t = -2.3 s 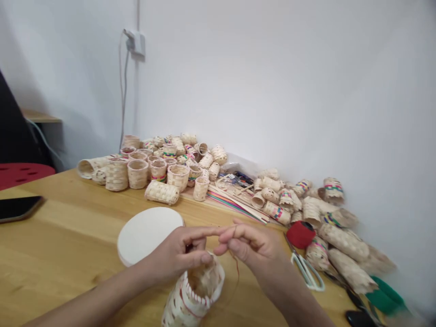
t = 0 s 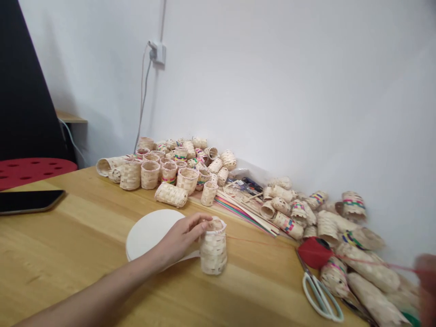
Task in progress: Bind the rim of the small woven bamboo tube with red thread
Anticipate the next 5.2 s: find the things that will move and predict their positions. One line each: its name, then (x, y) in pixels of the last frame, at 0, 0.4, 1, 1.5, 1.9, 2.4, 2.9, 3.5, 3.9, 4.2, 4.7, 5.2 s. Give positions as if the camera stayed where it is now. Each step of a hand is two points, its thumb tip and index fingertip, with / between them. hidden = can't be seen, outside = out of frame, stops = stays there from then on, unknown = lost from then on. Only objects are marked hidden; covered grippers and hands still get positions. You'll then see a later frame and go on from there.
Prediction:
small woven bamboo tube: (213, 246) (216, 249) (217, 261) (219, 268) (220, 268) (221, 265) (218, 270) (221, 277) (221, 278) (219, 279) stops
red thread with needle: hidden (271, 284) (230, 279) (235, 282) (234, 284) (233, 275) (238, 268) (245, 288) (235, 286) (229, 289) (230, 291) (227, 286)
left hand: (210, 224)/(214, 223) (216, 248)/(218, 252) (218, 253)/(229, 252) (218, 260)/(225, 272) (220, 265)/(220, 276) (224, 266)/(221, 277) (221, 263)/(219, 271) (219, 280)/(221, 292) (218, 282)/(221, 294) (220, 286)/(222, 296) (221, 285)/(220, 293) (221, 281)/(220, 289)

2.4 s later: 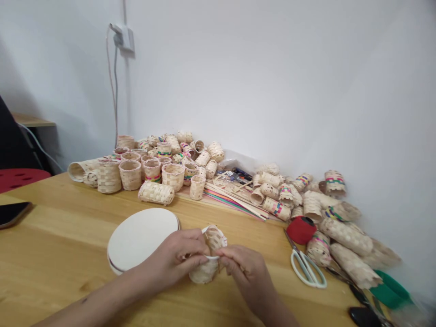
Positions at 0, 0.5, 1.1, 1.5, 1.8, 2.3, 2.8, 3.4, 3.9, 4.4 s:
small woven bamboo tube: (207, 256) (204, 261) (208, 267) (207, 268) (205, 270) (205, 272) (203, 270) (201, 265) (199, 238) (201, 225)
red thread with needle: (219, 263) (224, 257) (231, 274) (222, 274) (216, 278) (217, 279) (213, 275) (213, 275) (213, 262) (212, 251)
left hand: (209, 257)/(208, 267) (206, 254)/(205, 262) (206, 271)/(207, 282) (204, 273)/(208, 283) (206, 276)/(208, 285) (206, 275)/(206, 283) (206, 271)/(207, 279) (205, 258)/(205, 265) (199, 237)/(200, 244) (196, 241)/(206, 241)
right hand: (224, 256)/(217, 257) (236, 249)/(228, 251) (233, 259)/(219, 267) (229, 260)/(217, 271) (223, 259)/(217, 276) (217, 260)/(213, 277) (212, 262)/(211, 276) (213, 246)/(204, 248) (188, 275)/(178, 276) (230, 219)/(228, 211)

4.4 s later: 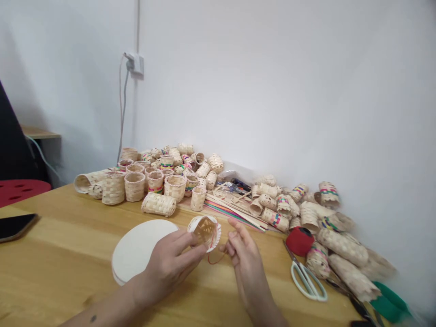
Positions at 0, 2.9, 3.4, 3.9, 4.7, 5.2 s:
small woven bamboo tube: (204, 234) (186, 218) (186, 220) (209, 268) (212, 271) (212, 272)
red thread with needle: (215, 261) hidden hidden (250, 280) (224, 275) (222, 278)
left hand: (201, 250)/(210, 250) (186, 222)/(192, 220) (185, 224)/(193, 221) (208, 258)/(207, 265) (213, 269)/(213, 285) (214, 270)/(216, 285)

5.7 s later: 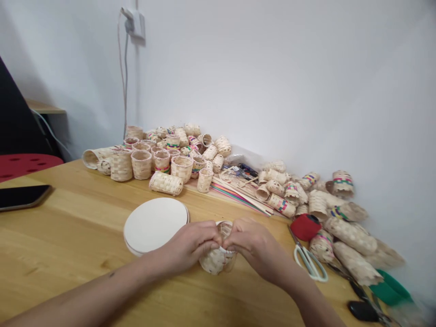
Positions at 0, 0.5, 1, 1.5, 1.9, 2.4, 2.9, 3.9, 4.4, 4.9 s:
small woven bamboo tube: (218, 250) (216, 245) (219, 233) (211, 209) (221, 209) (227, 215) (227, 218) stops
red thread with needle: (225, 257) (234, 259) (228, 244) (223, 231) (241, 225) (240, 235) (241, 232) (233, 247) (229, 247) (223, 253)
left hand: (219, 243)/(221, 253) (218, 237)/(219, 247) (217, 235)/(219, 242) (208, 225)/(216, 226) (209, 226)/(216, 231) (215, 232)/(219, 235) (212, 236)/(219, 240) (210, 235)/(217, 238) (212, 235)/(219, 238) (218, 239)/(221, 241)
right hand: (228, 242)/(225, 253) (230, 236)/(221, 237) (213, 252)/(204, 253) (249, 224)/(244, 226) (243, 221)/(238, 220) (257, 218)/(247, 217) (245, 219)/(243, 224) (251, 221)/(241, 227) (250, 221)/(245, 227) (253, 219)/(246, 223)

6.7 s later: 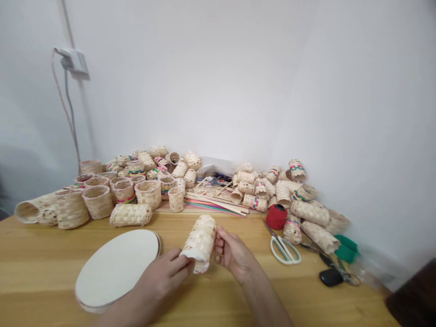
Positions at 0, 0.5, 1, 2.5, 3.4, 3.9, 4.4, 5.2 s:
small woven bamboo tube: (200, 243) (200, 244) (197, 239) (206, 237) (175, 256) (173, 262) (172, 271) (174, 282)
red thread with needle: (216, 239) (214, 241) (213, 238) (221, 227) (193, 254) (185, 267) (180, 276) (179, 288)
left hand: (189, 272)/(196, 267) (190, 272)/(195, 270) (184, 267)/(192, 262) (174, 270)/(191, 261) (177, 243)/(170, 219) (175, 244)/(189, 241) (180, 247)/(190, 255) (185, 261)/(194, 245)
right hand: (217, 225)/(218, 239) (212, 228)/(218, 241) (212, 228)/(214, 237) (220, 223)/(224, 219) (197, 249)/(196, 249) (199, 241)/(196, 234) (192, 251)/(191, 239) (187, 259)/(188, 248)

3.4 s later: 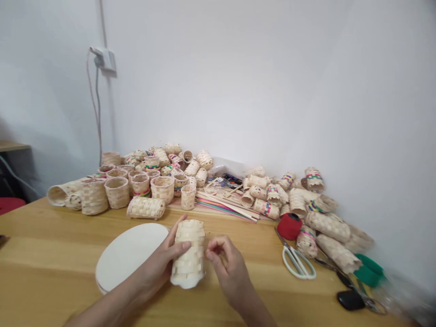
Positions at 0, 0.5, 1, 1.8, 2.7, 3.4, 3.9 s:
small woven bamboo tube: (188, 253) (186, 260) (186, 269) (187, 280) (193, 278) (205, 243) (190, 229)
red thread with needle: (206, 254) (198, 266) (193, 275) (192, 287) (207, 269) (212, 253) (203, 242)
left hand: (192, 241)/(183, 216) (189, 242)/(200, 241) (194, 246)/(203, 255) (199, 260)/(207, 245) (194, 238)/(210, 249) (194, 257)/(203, 256) (188, 239)/(187, 248)
right hand: (210, 249)/(209, 249) (212, 241)/(209, 235) (206, 251)/(204, 239) (201, 259)/(201, 247) (209, 243)/(199, 238) (217, 234)/(206, 241) (216, 237)/(214, 239)

